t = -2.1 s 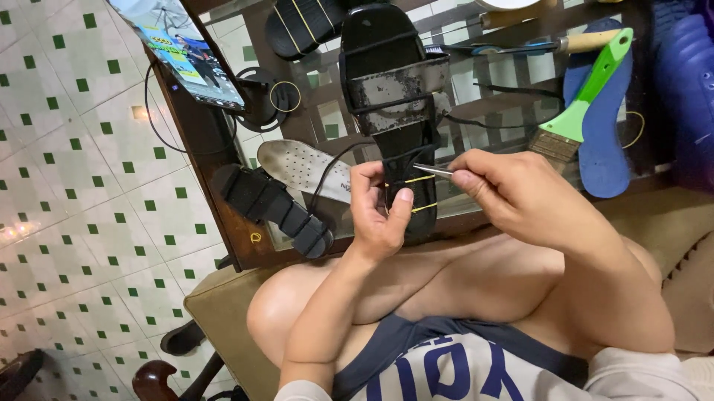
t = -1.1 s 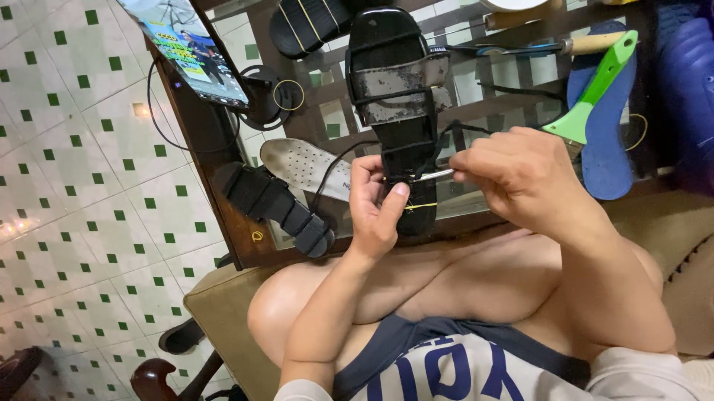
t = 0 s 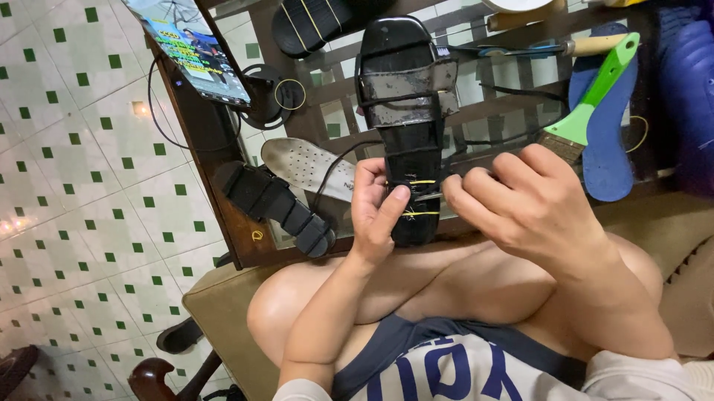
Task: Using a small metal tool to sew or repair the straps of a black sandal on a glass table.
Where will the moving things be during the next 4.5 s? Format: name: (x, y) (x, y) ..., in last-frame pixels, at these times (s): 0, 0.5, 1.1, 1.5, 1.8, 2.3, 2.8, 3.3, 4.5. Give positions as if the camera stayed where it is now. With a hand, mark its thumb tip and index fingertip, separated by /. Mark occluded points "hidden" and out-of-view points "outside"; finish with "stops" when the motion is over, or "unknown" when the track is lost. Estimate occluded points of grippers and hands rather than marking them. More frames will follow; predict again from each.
black sandal with worn grey straps: (406, 127) (393, 123) (394, 120) (392, 118) (408, 118) (420, 119) (416, 120) (409, 119) (387, 117)
metal tweezers: (437, 196) (448, 198) (441, 209) (431, 227) (430, 224) (444, 233) (438, 243) (467, 226) (438, 176)
black shoelace: (455, 149) (452, 154) (448, 158) (447, 157) (450, 153) (459, 154) (459, 149) (458, 155) (441, 161)
left hand: (401, 194)/(396, 165) (400, 199)/(387, 166) (408, 202)/(386, 170) (415, 201)/(388, 174) (416, 203)/(392, 173) (418, 201)/(400, 171) (420, 196)/(396, 177) (412, 201)/(391, 177) (404, 196)/(380, 173)
right hand: (476, 169)/(456, 172) (496, 184)/(464, 171) (452, 199)/(426, 180) (436, 194)/(425, 184) (436, 182)/(430, 172) (430, 193)/(434, 193) (426, 193)/(431, 205) (446, 212)/(448, 178) (449, 176)/(461, 174)

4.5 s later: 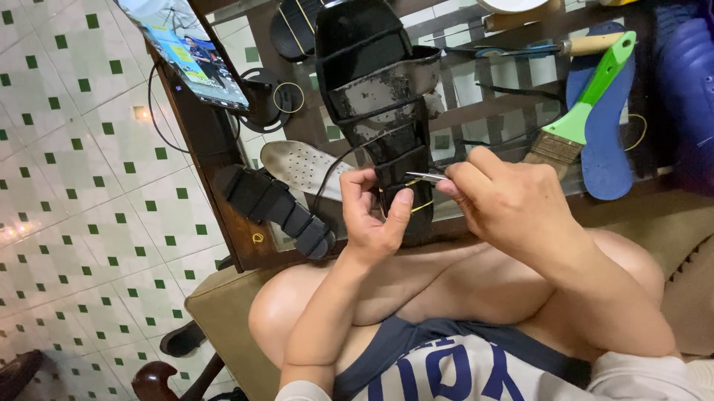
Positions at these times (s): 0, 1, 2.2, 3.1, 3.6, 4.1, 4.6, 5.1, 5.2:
black sandal with worn grey straps: (385, 118) (391, 118) (397, 119) (411, 120) (410, 120) (410, 118) (386, 117) stops
metal tweezers: (436, 177) (439, 162) (443, 180) (457, 169) (453, 167) (459, 176) (443, 176) (447, 168) (448, 168)
black shoelace: (440, 162) (435, 170) (434, 159) (441, 151) (440, 159) (448, 150) (427, 161) stops
left hand: (403, 197)/(378, 174) (398, 186)/(383, 168) (401, 185)/(389, 174) (408, 183)/(400, 170) (407, 184)/(400, 172) (405, 182)/(396, 171) (387, 184)/(380, 167) stops
right hand: (447, 177)/(459, 175) (448, 157)/(465, 162) (429, 172)/(427, 157) (439, 174)/(434, 169) (448, 167)/(454, 174) (465, 148)/(462, 135) (454, 182)/(457, 181) (461, 174)/(468, 177) (461, 174)/(469, 177)

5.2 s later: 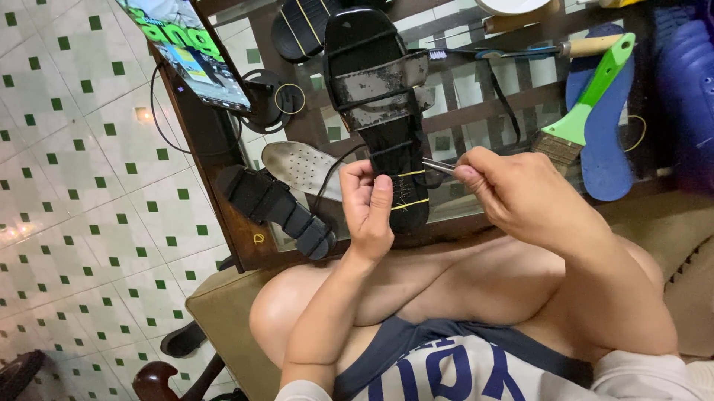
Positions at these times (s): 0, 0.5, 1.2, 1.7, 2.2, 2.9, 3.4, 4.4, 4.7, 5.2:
black sandal with worn grey straps: (383, 117) (387, 117) (389, 118) (387, 119) (387, 119) (386, 119) (388, 119) (394, 120) (402, 123) (403, 124)
metal tweezers: (448, 168) (441, 173) (502, 118) (451, 173) (495, 116) (451, 175) (448, 174) (452, 171) (443, 177) (536, 99)
black shoelace: (426, 159) (428, 164) (432, 138) (432, 137) (445, 135) (430, 140) (431, 140) (436, 144) (438, 148) (469, 131)
right hand: (462, 174)/(470, 177) (451, 173)/(473, 186) (521, 118)/(530, 125) (467, 176)/(470, 181) (515, 122)/(505, 130) (470, 177)/(470, 180) (462, 178)/(465, 183) (468, 177)/(472, 172) (465, 181)/(467, 177) (550, 108)/(553, 108)

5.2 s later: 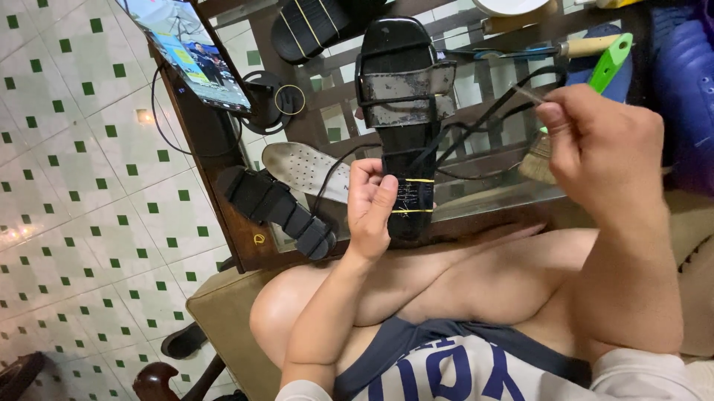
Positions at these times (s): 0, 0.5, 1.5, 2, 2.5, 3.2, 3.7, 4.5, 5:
black sandal with worn grey straps: (403, 125) (389, 123) (398, 124) (393, 121) (389, 117) (386, 117) (384, 118) (390, 120) (393, 121)
metal tweezers: (535, 100) (461, 169) (485, 132) (577, 121) (568, 129) (507, 109) (488, 128) (444, 173) (446, 167)
black shoelace: (469, 131) (429, 147) (445, 141) (450, 128) (451, 130) (451, 131) (450, 131) (444, 135) (443, 136)
right hand: (550, 109)/(552, 108) (485, 171)/(482, 168) (509, 144)/(495, 141) (594, 133)/(590, 125) (619, 120)/(606, 103) (553, 111)/(568, 99) (501, 98)/(506, 92) (461, 178)/(461, 176) (457, 169)/(468, 180)

